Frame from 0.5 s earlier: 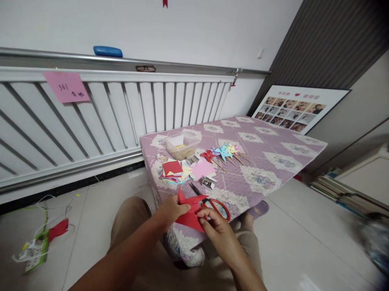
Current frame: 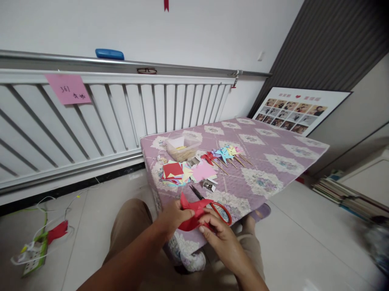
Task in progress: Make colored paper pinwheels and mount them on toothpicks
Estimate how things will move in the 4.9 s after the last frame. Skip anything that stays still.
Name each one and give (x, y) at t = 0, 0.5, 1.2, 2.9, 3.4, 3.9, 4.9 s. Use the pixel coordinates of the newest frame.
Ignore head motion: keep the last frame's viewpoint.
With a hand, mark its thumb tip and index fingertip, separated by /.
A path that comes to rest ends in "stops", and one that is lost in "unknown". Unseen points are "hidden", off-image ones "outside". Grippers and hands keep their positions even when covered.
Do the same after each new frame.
red paper pinwheel: (194, 213) (196, 212) (195, 212) (187, 206) (186, 189) stops
right hand: (200, 226)/(198, 228) (200, 219)/(203, 229) (201, 218)/(204, 226) (190, 204)/(188, 207) (213, 184)/(210, 187) (209, 182)/(206, 185) (205, 182)/(206, 184)

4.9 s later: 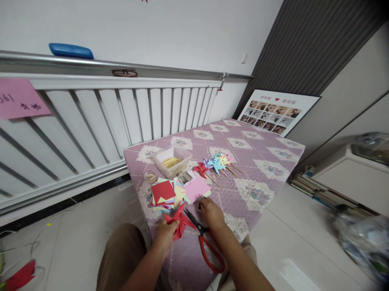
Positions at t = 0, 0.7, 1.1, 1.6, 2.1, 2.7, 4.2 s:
red paper pinwheel: (179, 221) (178, 221) (179, 221) (178, 220) (184, 225) (194, 239) (196, 248)
small metal pin: hidden hidden hidden (202, 220) (206, 239) hidden hidden
left hand: (182, 220)/(178, 221) (181, 220)/(177, 221) (182, 220)/(177, 221) (181, 219)/(178, 220) (185, 225)/(183, 227) (195, 241)/(198, 245) (194, 250)/(195, 253)
right hand: (198, 204)/(200, 205) (203, 202)/(203, 204) (203, 201)/(203, 203) (202, 211)/(205, 216) (207, 238)/(209, 249) (204, 247)/(201, 251) (202, 251)/(206, 239)

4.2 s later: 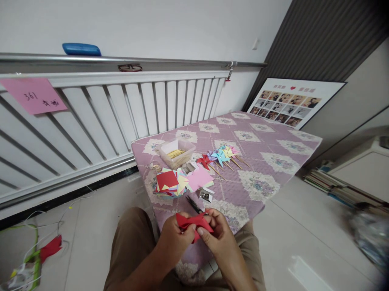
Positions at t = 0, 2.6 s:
right hand: (199, 226)/(203, 217) (192, 157)/(192, 161)

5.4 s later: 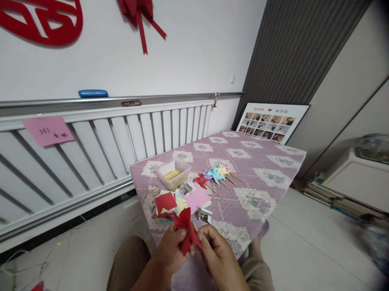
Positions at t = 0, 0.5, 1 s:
red paper pinwheel: (187, 230) (181, 242) (180, 241)
wooden toothpick: (196, 229) (185, 234) (182, 233)
left hand: (186, 229)/(191, 231) (179, 229)/(180, 235) (179, 227)/(176, 237)
right hand: (197, 231)/(196, 246) (186, 240)/(190, 247) (185, 239)/(189, 248)

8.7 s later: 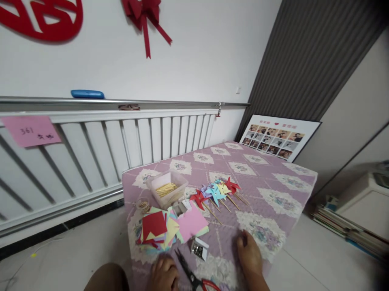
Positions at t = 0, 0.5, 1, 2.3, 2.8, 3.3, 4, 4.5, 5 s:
red paper square with slits: (154, 225) (154, 225) (154, 225) (156, 223) (150, 211) outside outside outside outside
right hand: (240, 237)/(242, 230) (223, 261)/(223, 252) (220, 262)/(220, 254) (219, 262)/(219, 256) (218, 263)/(218, 256) (197, 259)/(199, 245) outside outside outside

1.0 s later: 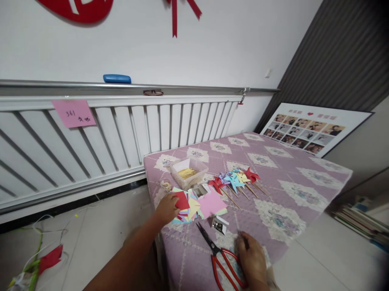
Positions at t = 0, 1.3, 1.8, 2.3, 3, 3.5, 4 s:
red paper square with slits: (181, 200) (182, 201) (178, 191) (189, 252) (191, 261) (183, 257) (184, 263)
left hand: (177, 209)/(179, 201) (176, 207)/(179, 206) (173, 192)/(176, 192) (184, 242)/(187, 249) (173, 249)/(188, 249) (187, 255)/(192, 250) (186, 258)/(188, 260)
right hand: (240, 240)/(240, 234) (240, 240)/(238, 235) (240, 240)/(238, 235) (226, 232)/(225, 223) (202, 251)/(204, 252) (196, 257)/(198, 255) (193, 257)/(193, 257)

